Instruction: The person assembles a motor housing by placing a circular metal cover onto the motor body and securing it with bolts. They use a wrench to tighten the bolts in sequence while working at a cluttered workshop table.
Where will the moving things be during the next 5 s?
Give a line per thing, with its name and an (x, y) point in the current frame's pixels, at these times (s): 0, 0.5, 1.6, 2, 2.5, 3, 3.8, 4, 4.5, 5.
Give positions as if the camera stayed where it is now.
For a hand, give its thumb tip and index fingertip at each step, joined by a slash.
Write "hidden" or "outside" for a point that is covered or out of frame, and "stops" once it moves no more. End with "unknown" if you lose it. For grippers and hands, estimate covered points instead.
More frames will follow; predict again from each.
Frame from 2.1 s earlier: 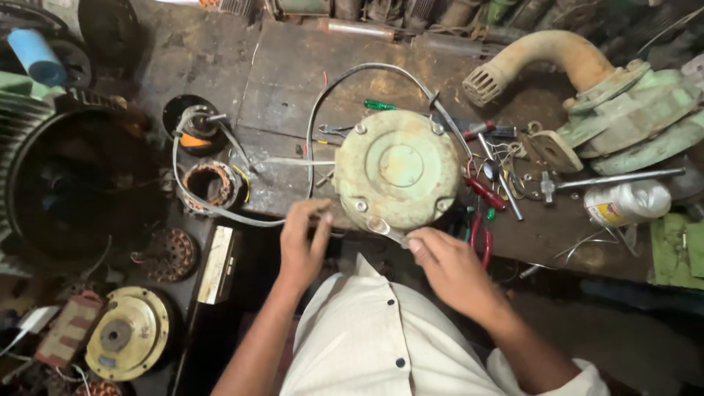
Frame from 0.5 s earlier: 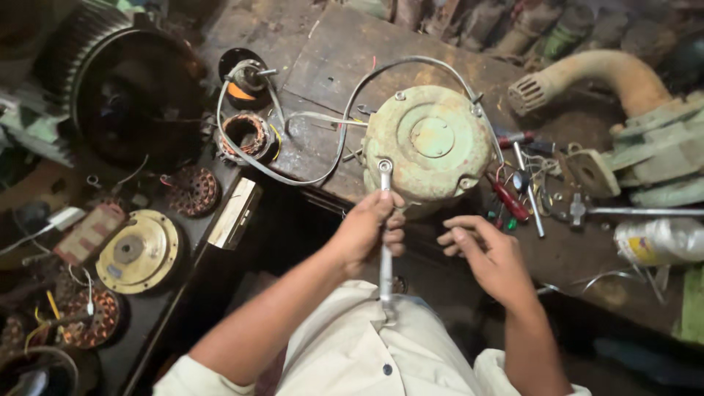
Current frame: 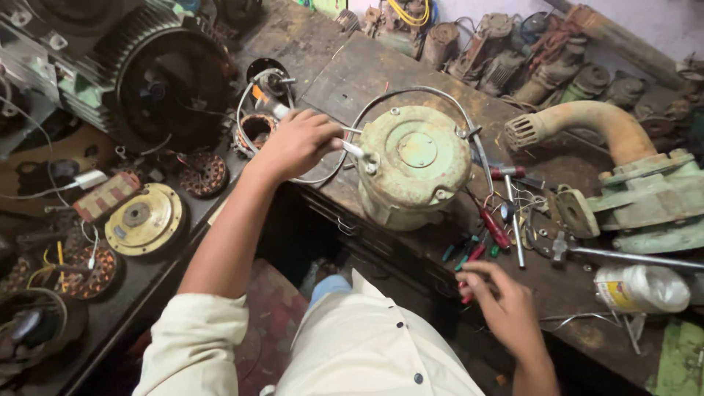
silver ring wrench: (319, 131) (329, 213) (318, 140) (308, 164) (305, 207) (300, 206) (317, 217) (319, 212) (322, 209) (336, 167)
hammer with steel handle: (621, 257) (621, 257) (621, 257) (621, 257) (614, 266) (598, 243) (456, 247) (479, 271) (525, 295) (522, 264)
left hand: (343, 142)/(337, 136) (351, 181)/(344, 208) (345, 145)/(331, 149) (321, 153)/(319, 153) (323, 193)/(320, 185) (310, 196)/(314, 191) (334, 204)/(332, 188) (343, 206)/(347, 181) (336, 212)/(359, 194) (376, 182)/(332, 143)
right hand: (472, 277)/(467, 267) (483, 292)/(479, 286) (471, 288)/(471, 278) (578, 250)/(579, 234) (578, 253)/(576, 245) (532, 224)/(539, 210) (465, 250)/(462, 261) (486, 275)/(476, 281) (525, 299)/(513, 300) (517, 260)/(525, 258)

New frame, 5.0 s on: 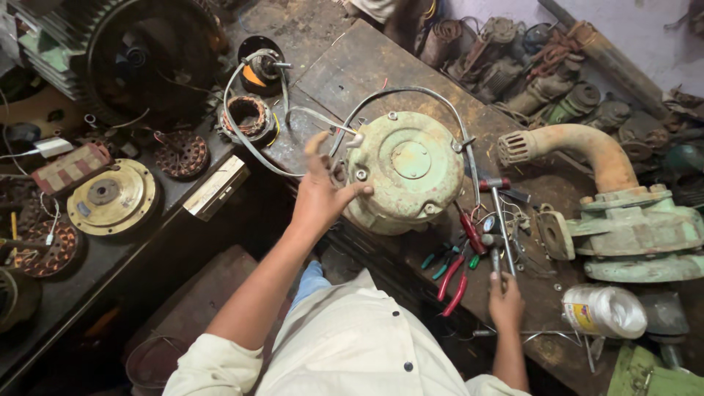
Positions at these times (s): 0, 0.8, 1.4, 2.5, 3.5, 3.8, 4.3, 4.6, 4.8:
silver ring wrench: (326, 165) (328, 180) (326, 182) (305, 212) (292, 157) (261, 164) (437, 278) (397, 238) (384, 227)
left hand: (365, 185)/(324, 138) (359, 176)/(353, 161) (359, 175)/(355, 160) (326, 195)/(344, 152) (309, 162)/(313, 156) (276, 157)/(291, 171) (357, 195)/(361, 163) (347, 171)/(369, 129) (342, 170)/(373, 139)
right hand: (493, 273)/(501, 271) (489, 269)/(497, 267) (489, 269)/(495, 267) (489, 268)/(497, 266) (433, 264)/(434, 250) (397, 272)/(399, 247) (425, 266)/(423, 250) (384, 218)/(385, 218) (370, 199)/(376, 204)

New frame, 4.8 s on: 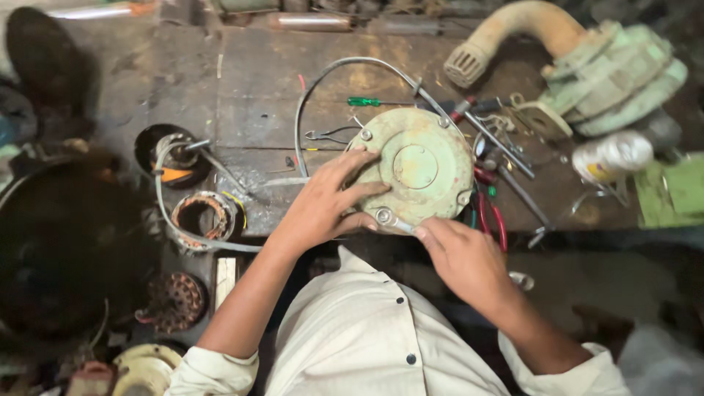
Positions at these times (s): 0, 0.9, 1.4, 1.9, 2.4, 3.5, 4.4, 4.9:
silver ring wrench: (453, 249) (407, 285) (406, 282) (408, 293) (413, 283) (425, 275) (400, 296) (418, 284)
left hand: (376, 229)/(385, 181) (359, 229)/(377, 176) (358, 231)/(374, 177) (357, 234)/(374, 180) (358, 231)/(378, 180) (360, 231)/(378, 179) (363, 239)/(374, 182) (363, 239)/(374, 182)
right hand: (421, 234)/(425, 231) (397, 254)/(390, 258) (396, 234)/(387, 250) (392, 255)/(385, 259) (399, 240)/(387, 260) (398, 232)/(395, 265) (385, 247)/(378, 266) (401, 261)/(390, 278)

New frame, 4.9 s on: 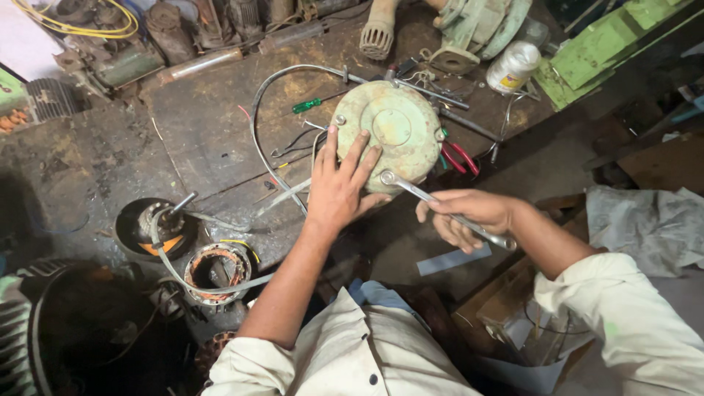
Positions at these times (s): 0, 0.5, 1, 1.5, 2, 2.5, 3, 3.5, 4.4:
silver ring wrench: (449, 210) (338, 230) (410, 192) (433, 39) (431, 38) (449, 35) (388, 13) (449, 82) (363, 22)
left hand: (387, 200)/(378, 147) (388, 193)/(377, 143) (392, 188)/(380, 141) (411, 183)/(395, 141) (417, 180)/(400, 145) stops
right hand: (427, 200)/(423, 220) (346, 207)/(341, 224) (409, 209)/(401, 190) (417, 53)/(420, 48) (411, 59)/(416, 56) (434, 46)/(431, 45) (396, 47)/(390, 38) (419, 70)/(420, 83) (380, 50)/(378, 39)

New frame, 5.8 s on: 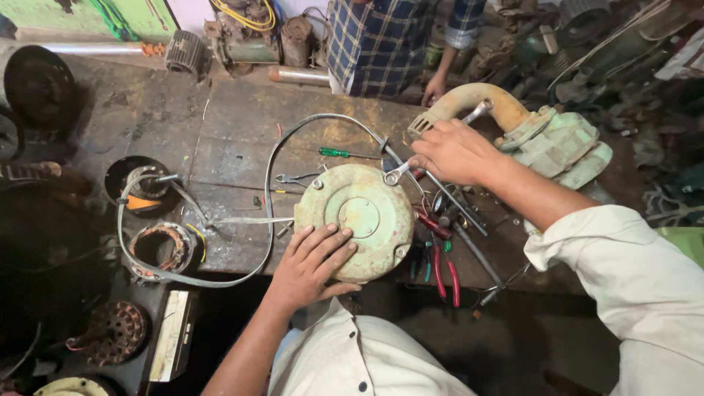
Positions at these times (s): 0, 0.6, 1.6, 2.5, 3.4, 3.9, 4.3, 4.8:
silver ring wrench: (438, 143) (448, 147) (456, 169) (432, 131) (448, 217) (446, 213) (468, 188) (451, 165)
right hand: (413, 167)/(426, 159) (441, 156)/(465, 140) (435, 180)/(443, 176) (427, 155)/(438, 121) (430, 203)/(440, 208) (434, 198)/(443, 206) (453, 184)/(463, 194) (433, 168)/(447, 163)

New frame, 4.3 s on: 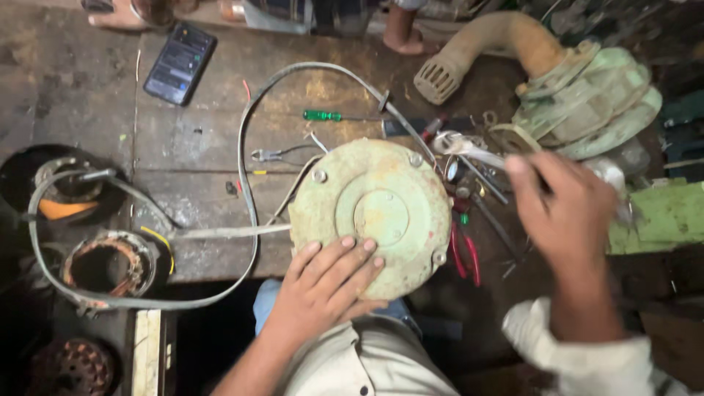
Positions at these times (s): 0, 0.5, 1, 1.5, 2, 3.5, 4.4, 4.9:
silver ring wrench: (526, 171) (494, 135) (498, 146) (481, 214) (456, 326) outside outside (301, 370)
left hand: (384, 301)/(377, 260) (387, 306)/(380, 263) (385, 303)/(377, 263) (381, 315)/(375, 271) (409, 377)/(394, 336) outside outside outside
right hand: (507, 166)/(517, 177) (471, 141)/(487, 131) (489, 153)/(519, 142) (478, 196)/(476, 209) (470, 340)/(454, 313) (359, 265)/(356, 247) (275, 291)/(277, 223) (272, 261)/(288, 240)

